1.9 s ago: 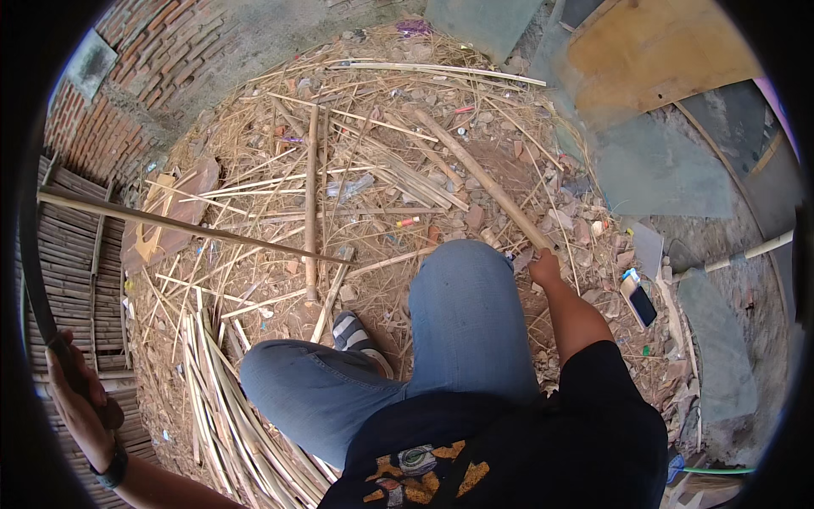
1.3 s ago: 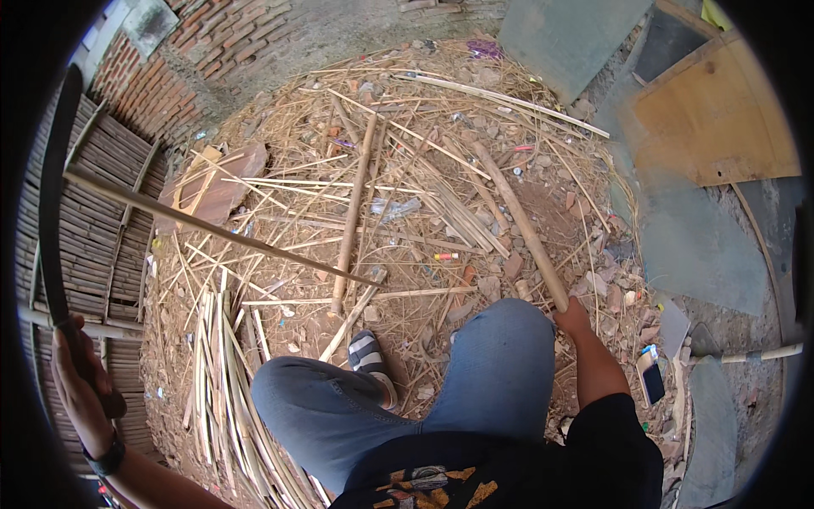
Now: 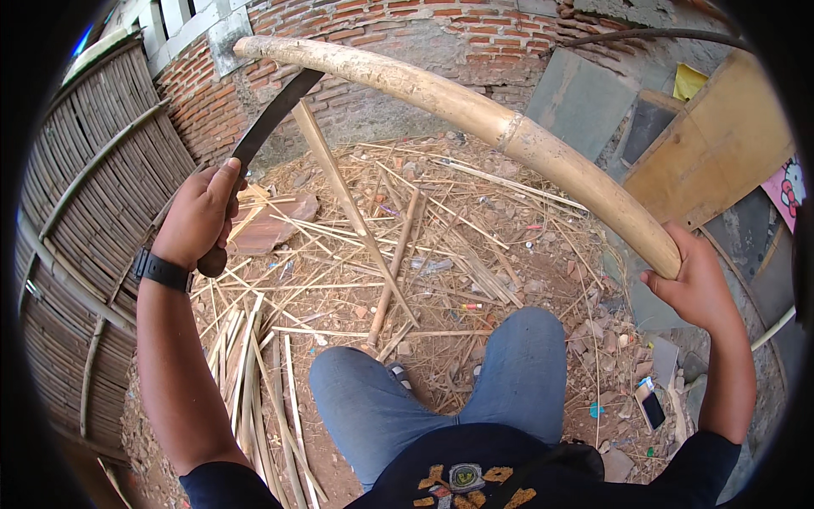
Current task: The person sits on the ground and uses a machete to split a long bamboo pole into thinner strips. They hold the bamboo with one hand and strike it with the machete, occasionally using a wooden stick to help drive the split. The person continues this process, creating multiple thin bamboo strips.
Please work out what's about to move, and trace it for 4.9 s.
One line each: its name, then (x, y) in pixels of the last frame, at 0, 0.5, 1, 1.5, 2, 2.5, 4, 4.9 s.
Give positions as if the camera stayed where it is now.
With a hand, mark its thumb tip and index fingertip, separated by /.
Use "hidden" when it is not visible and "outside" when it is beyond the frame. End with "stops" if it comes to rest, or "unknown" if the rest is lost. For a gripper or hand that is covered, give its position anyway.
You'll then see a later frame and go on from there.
machete with dark blade: (257, 134) (274, 133) (287, 129) (299, 132) (293, 133) (311, 136) (324, 132) (314, 136)
thick round bamboo stick: (493, 122) (635, 105) (615, 114) (514, 122) (703, 132) (505, 136) (616, 125) (659, 122)
long flat bamboo slat: (357, 221) (374, 227) (384, 227) (396, 231) (385, 232) (396, 230) (397, 235) (386, 231)
left hand: (234, 159)/(243, 191) (249, 155)/(257, 191) (266, 154)/(268, 192) (276, 152)/(284, 188) (275, 156)/(278, 194) (285, 158)/(296, 192) (304, 168)/(279, 205) (302, 168)/(281, 208)
right hand: (652, 279)/(657, 247) (674, 267)/(683, 227) (664, 289)/(677, 251) (655, 301)/(665, 268) (672, 282)/(685, 248) (636, 315)/(648, 284) (655, 283)/(671, 240) (649, 254)/(666, 213)

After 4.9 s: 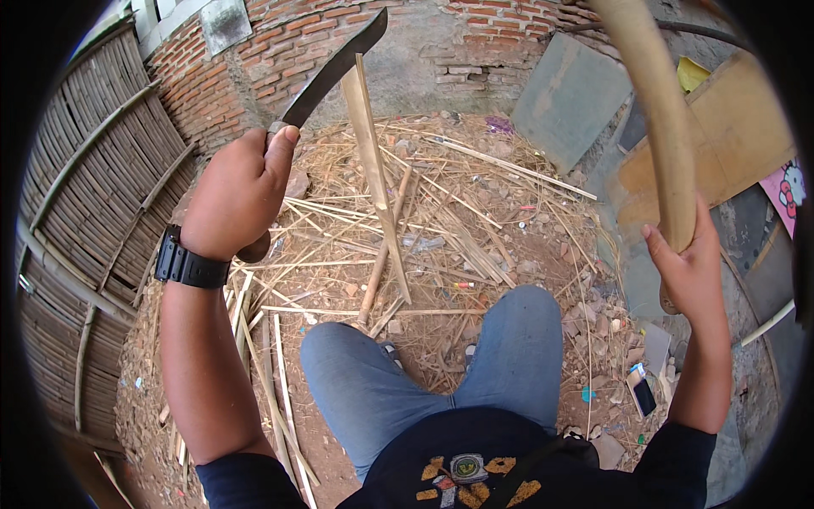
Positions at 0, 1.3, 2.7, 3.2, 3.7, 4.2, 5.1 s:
machete with dark blade: (308, 98) (306, 109) (326, 131) (344, 145) (338, 150) (348, 165) (357, 174)
thick round bamboo stick: (664, 102) (489, 112) (605, 108) (475, 140) (551, 118) (473, 165) (562, 125)
left hand: (294, 130)/(270, 174) (289, 152)/(271, 185) (311, 172)/(285, 202) (332, 182)/(303, 206) (326, 193)/(306, 213) (331, 203)/(308, 226) (347, 220)/(322, 240)
right hand: (652, 232)/(669, 192) (614, 272)/(622, 241) (622, 247)/(637, 215) (595, 278)/(605, 240) (600, 278)/(613, 244) (589, 286)/(597, 248) (604, 276)/(620, 245)

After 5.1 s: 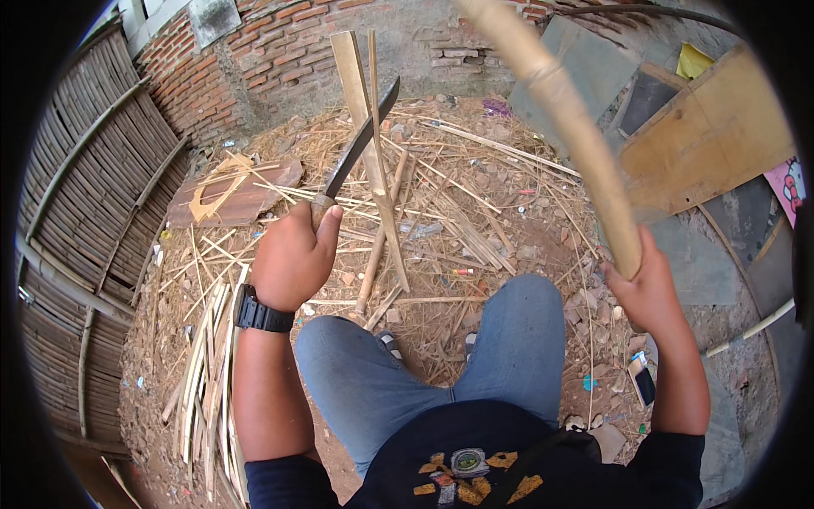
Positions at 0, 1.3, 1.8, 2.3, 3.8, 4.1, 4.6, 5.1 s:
machete with dark blade: (346, 163) (357, 193) (358, 191) (363, 199) (355, 203) (365, 202) (347, 204) (361, 200)
thick round bamboo stick: (565, 108) (465, 198) (627, 120) (477, 209) (618, 129) (482, 182) (466, 240) (614, 131)
long flat bamboo slat: (378, 186) (373, 183) (374, 184) (376, 187) (362, 183) (370, 178) (346, 180) (367, 174)
left hand: (336, 212)/(311, 233) (348, 233)/(326, 250) (348, 239)/(326, 253) (354, 240)/(333, 256) (348, 242)/(330, 258) (360, 244)/(341, 259) (349, 247)/(333, 260) (351, 253)/(332, 252)
right hand: (609, 268)/(626, 236) (556, 334)/(567, 302) (598, 294)/(617, 260) (559, 341)/(569, 312) (590, 273)/(606, 246) (561, 310)/(570, 280) (555, 334)/(562, 306) (607, 278)/(623, 245)

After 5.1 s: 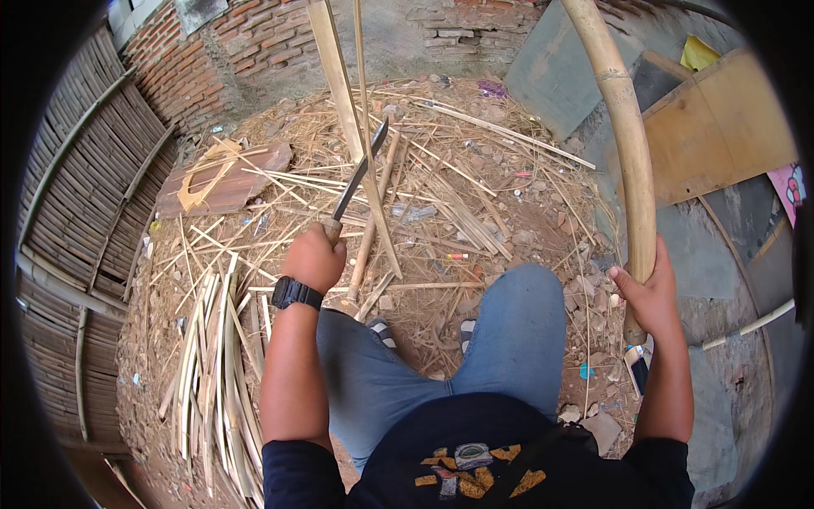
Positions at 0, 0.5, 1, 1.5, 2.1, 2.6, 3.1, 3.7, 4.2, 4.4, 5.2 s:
machete with dark blade: (352, 185) (357, 196) (360, 191) (357, 195) (348, 188) (367, 186) (369, 183) (364, 191) (351, 200) (353, 201) (383, 204)
thick round bamboo stick: (626, 117) (494, 207) (628, 132) (485, 201) (595, 122) (470, 176) (493, 135) (483, 229) (539, 148) (476, 195) (491, 209)
long flat bamboo slat: (359, 157) (368, 158) (366, 161) (358, 155) (348, 146) (365, 140) (369, 137) (365, 142) (345, 151) (346, 151) (388, 146)
left hand: (342, 241)/(322, 240) (336, 247)/(317, 241) (350, 236)/(323, 242) (349, 234)/(330, 239) (341, 225)/(322, 228) (357, 226)/(338, 228) (362, 223)/(345, 225) (358, 229)/(338, 235) (347, 242)/(328, 249) (350, 241)/(331, 250) (379, 238)/(359, 244)
right hand: (614, 272)/(631, 238) (584, 335)/(587, 302) (607, 299)/(623, 264) (587, 323)/(587, 291) (593, 226)/(602, 187) (564, 268)/(562, 236) (556, 249)/(555, 221) (572, 302)/(568, 281) (589, 263)/(588, 230) (592, 279)/(586, 255) (577, 297)/(581, 274)

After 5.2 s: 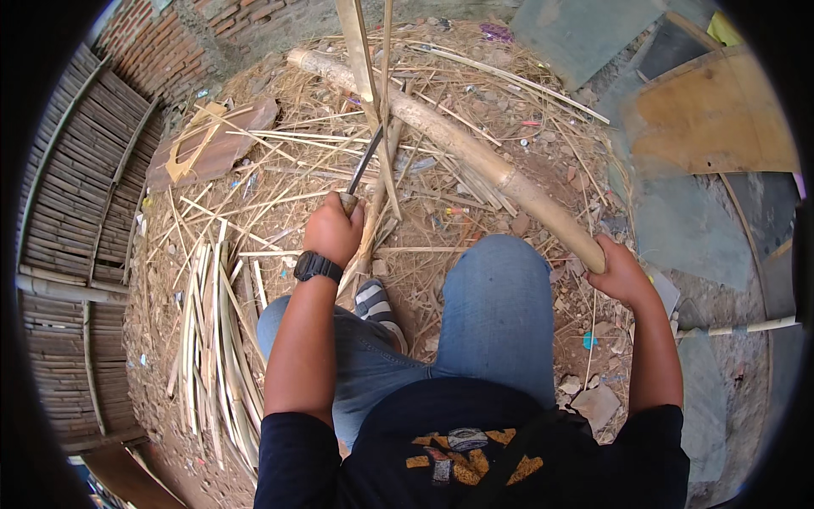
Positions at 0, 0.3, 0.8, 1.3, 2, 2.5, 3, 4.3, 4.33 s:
machete with dark blade: (364, 163) (349, 152) (353, 151) (350, 151) (369, 155) (370, 168) (373, 168) (385, 203) (386, 203)
thick round bamboo stick: (490, 165) (462, 153) (481, 145) (560, 87) (543, 98) (464, 157) (485, 130) (499, 148) (506, 144)
long flat bamboo slat: (366, 97) (341, 90) (342, 93) (337, 92) (357, 89) (348, 90) (354, 97) (339, 101) (337, 99)
left hand: (361, 202)/(340, 210) (351, 194)/(331, 203) (351, 194)/(329, 204) (348, 197)/(327, 205) (362, 203)/(343, 209) (367, 211)/(348, 218) (372, 214)/(353, 221) (392, 236)/(371, 245) (392, 236)/(371, 245)
right hand: (585, 272)/(590, 245) (568, 264)/(572, 240) (570, 254)/(574, 219) (589, 223)/(597, 186) (576, 221)/(581, 192) (558, 252)/(559, 225) (549, 238)/(551, 214) (556, 256)/(561, 239) (559, 256)/(565, 240)

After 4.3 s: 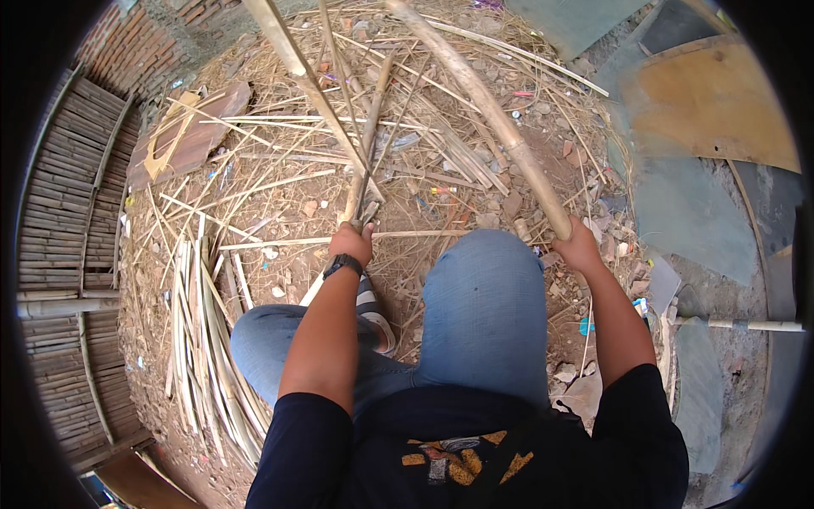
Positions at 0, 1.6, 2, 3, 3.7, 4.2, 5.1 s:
machete with dark blade: (364, 188) (385, 204) (398, 210) (394, 203) (379, 212) (371, 216) (385, 219)
thick round bamboo stick: (496, 118) (527, 159) stops
long flat bamboo slat: (305, 79) (285, 82) (265, 121) (255, 138) (240, 157) (229, 168) (240, 160)
left hand: (372, 224)/(351, 234) (380, 191)/(364, 203) (240, 81)/(264, 70) (209, 98)/(245, 108) (185, 116)/(221, 123) (173, 135)/(211, 138) (183, 120)/(222, 125)
right hand: (555, 244)/(561, 225) (391, 227)/(402, 220) (414, 242)/(424, 227) (415, 237)/(420, 225) (408, 242)/(409, 228) (400, 236)/(400, 221) (407, 241)/(406, 227)

